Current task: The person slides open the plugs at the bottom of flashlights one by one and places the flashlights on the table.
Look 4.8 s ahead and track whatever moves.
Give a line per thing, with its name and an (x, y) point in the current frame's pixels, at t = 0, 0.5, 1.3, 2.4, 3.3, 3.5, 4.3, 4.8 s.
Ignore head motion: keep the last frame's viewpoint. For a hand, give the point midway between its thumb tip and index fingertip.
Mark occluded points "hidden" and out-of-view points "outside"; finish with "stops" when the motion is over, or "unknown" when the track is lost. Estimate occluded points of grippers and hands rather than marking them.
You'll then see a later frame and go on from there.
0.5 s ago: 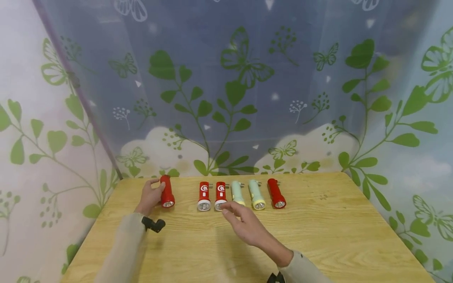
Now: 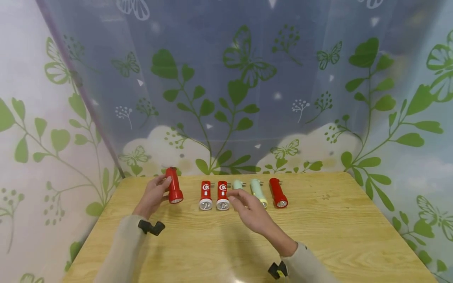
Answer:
red flashlight: (173, 186) (182, 185) (199, 194) (212, 206) stops
left hand: (173, 173) (182, 170) (201, 181) (214, 191) stops
right hand: (228, 193) (231, 184) (219, 178) (208, 185) stops

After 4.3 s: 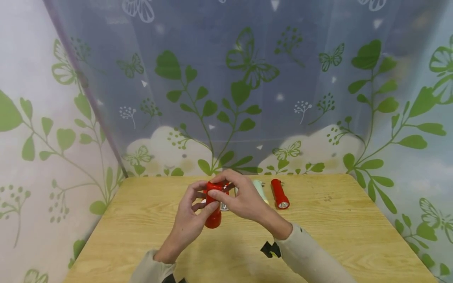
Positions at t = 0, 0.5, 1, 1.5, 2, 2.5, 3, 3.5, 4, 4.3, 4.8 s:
red flashlight: (213, 205) (214, 205) (212, 205) (211, 205) (210, 204) (205, 201) (198, 196) (191, 194) (189, 192) stops
left hand: (216, 190) (216, 190) (214, 191) (214, 190) (213, 190) (207, 186) (199, 182) (192, 179) (189, 177) (188, 178) (187, 181)
right hand: (211, 187) (212, 187) (211, 188) (211, 189) (210, 188) (210, 180) (205, 181) (198, 185) (193, 190) (192, 192) (190, 198)

